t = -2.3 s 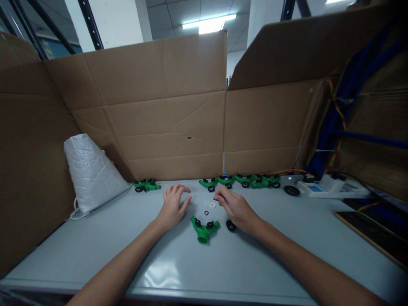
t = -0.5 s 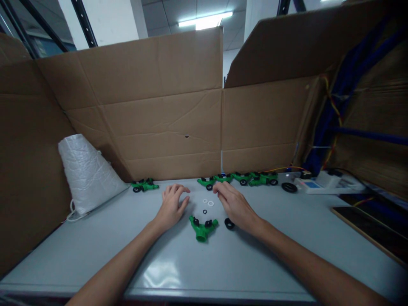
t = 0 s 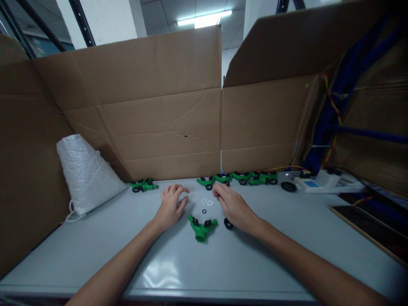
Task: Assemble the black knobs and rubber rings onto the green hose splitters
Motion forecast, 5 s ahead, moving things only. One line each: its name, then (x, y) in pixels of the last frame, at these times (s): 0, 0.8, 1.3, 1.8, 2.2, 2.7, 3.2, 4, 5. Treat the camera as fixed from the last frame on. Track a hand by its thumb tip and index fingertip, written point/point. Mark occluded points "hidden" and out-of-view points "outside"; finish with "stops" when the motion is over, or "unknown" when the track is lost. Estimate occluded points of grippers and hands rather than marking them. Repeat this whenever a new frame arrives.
green Y-shaped hose splitter: (201, 231) (201, 231) (201, 231) (201, 231) (201, 231) (201, 231) (201, 231) (201, 231) (198, 221)
left hand: (187, 197)/(190, 194) (187, 198)/(189, 193) (187, 198)/(189, 193) (187, 198)/(189, 194) (187, 198)/(189, 193) (187, 198)/(190, 194) (188, 198)/(190, 194) (188, 198)/(190, 194) (201, 228)/(207, 216)
right hand: (221, 197)/(216, 200) (218, 199)/(212, 201) (214, 199)/(210, 202) (216, 197)/(213, 202) (214, 196)/(211, 200) stops

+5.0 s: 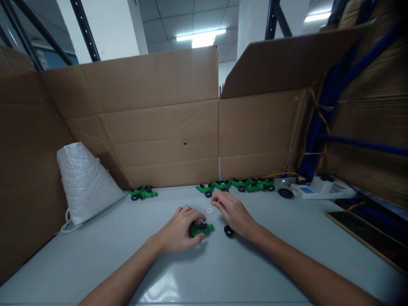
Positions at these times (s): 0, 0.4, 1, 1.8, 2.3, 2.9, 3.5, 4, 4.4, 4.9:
green Y-shaped hose splitter: (199, 229) (197, 227) (194, 218) (195, 220) (193, 218) (193, 218) (193, 216) (193, 216) stops
small black rubber O-ring: (212, 202) (210, 204) (207, 207) (208, 208) (207, 206) (207, 209) stops
left hand: (202, 238)/(208, 224) (203, 236)/(204, 224) (200, 221)/(203, 212) (201, 222)/(209, 210) (200, 221)/(207, 208) (200, 220)/(206, 207) (200, 220)/(198, 203) (201, 219)/(199, 205) (200, 219)/(199, 208) (200, 217)/(196, 198)
right hand: (215, 202)/(214, 206) (212, 204)/(211, 208) (207, 207)/(207, 209) (207, 206)/(208, 208) (207, 208)/(204, 208) (207, 209)/(205, 208) (207, 212)/(203, 211) (208, 213)/(206, 213) (207, 214)/(210, 216) (209, 214)/(210, 214)

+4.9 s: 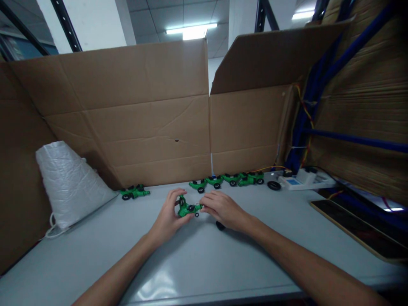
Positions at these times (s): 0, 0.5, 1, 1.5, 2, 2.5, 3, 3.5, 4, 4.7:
left hand: (192, 214)/(188, 195) (191, 209)/(182, 188) (191, 210)/(183, 189) (191, 209)/(181, 190) (190, 207)/(182, 188) (191, 208)/(183, 190) (191, 210)/(182, 191) (191, 208)/(181, 191) (192, 210)/(182, 192) (191, 213)/(184, 197)

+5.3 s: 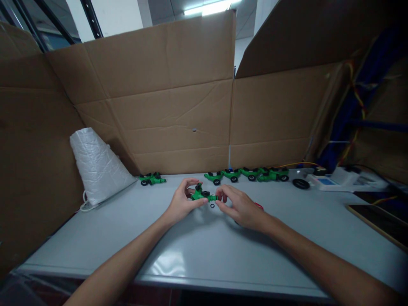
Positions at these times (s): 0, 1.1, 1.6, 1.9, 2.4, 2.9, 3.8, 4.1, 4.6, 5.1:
green Y-shaped hose splitter: (198, 195) (199, 195) (199, 195) (201, 196) (195, 192) (191, 193) (196, 196) (198, 199) (203, 205) (203, 203)
small black rubber O-ring: (212, 206) (212, 206) (212, 206) (212, 206) (212, 206) (215, 207) (219, 197) (218, 198) (215, 194) hidden
small black rubber O-ring: (215, 197) (215, 197) (217, 196) (216, 196) (208, 194) (203, 196) (207, 202) (209, 205) hidden hidden
left hand: (209, 202)/(199, 184) (209, 201)/(199, 182) (208, 199)/(199, 180) (200, 186)/(201, 182) (198, 185)/(193, 178) (195, 183)/(191, 178) (200, 186)/(197, 182) (203, 188)/(201, 184) (213, 201)/(208, 196) (214, 204)/(213, 198)
right hand: (218, 203)/(218, 200) (219, 202)/(218, 200) (219, 201)/(218, 199) (219, 200)/(219, 198) (218, 205)/(214, 196) (218, 209)/(212, 210) (221, 199)/(222, 200) (219, 199)/(221, 199) (216, 195)/(217, 195) (213, 197)/(217, 197)

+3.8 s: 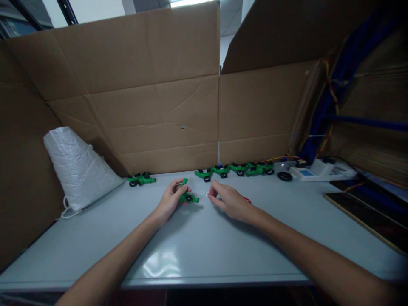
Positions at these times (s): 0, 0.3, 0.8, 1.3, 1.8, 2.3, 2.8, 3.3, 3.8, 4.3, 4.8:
green Y-shaped hose splitter: (186, 196) (188, 198) (192, 204) (192, 201) (192, 201) (190, 203) (190, 206) (191, 205) (190, 205) (188, 204) (189, 208)
small black rubber O-ring: (208, 195) (208, 196) (204, 192) hidden hidden hidden (203, 199) (202, 196) (202, 198) (198, 195) (201, 199)
left hand: (190, 184)/(187, 181) (192, 186)/(191, 182) (202, 200)/(198, 194) (203, 202)/(203, 196) (203, 202)/(204, 196) (203, 201)/(200, 202) (202, 199)/(198, 202) stops
right hand: (211, 197)/(211, 197) (209, 196)/(211, 197) (206, 193)/(207, 193) (202, 195)/(206, 194) (201, 194)/(207, 194) (201, 198)/(206, 198) (202, 197)/(205, 199) (201, 196)/(206, 198) (203, 195)/(204, 197) (205, 200)/(198, 196) (204, 203)/(197, 199)

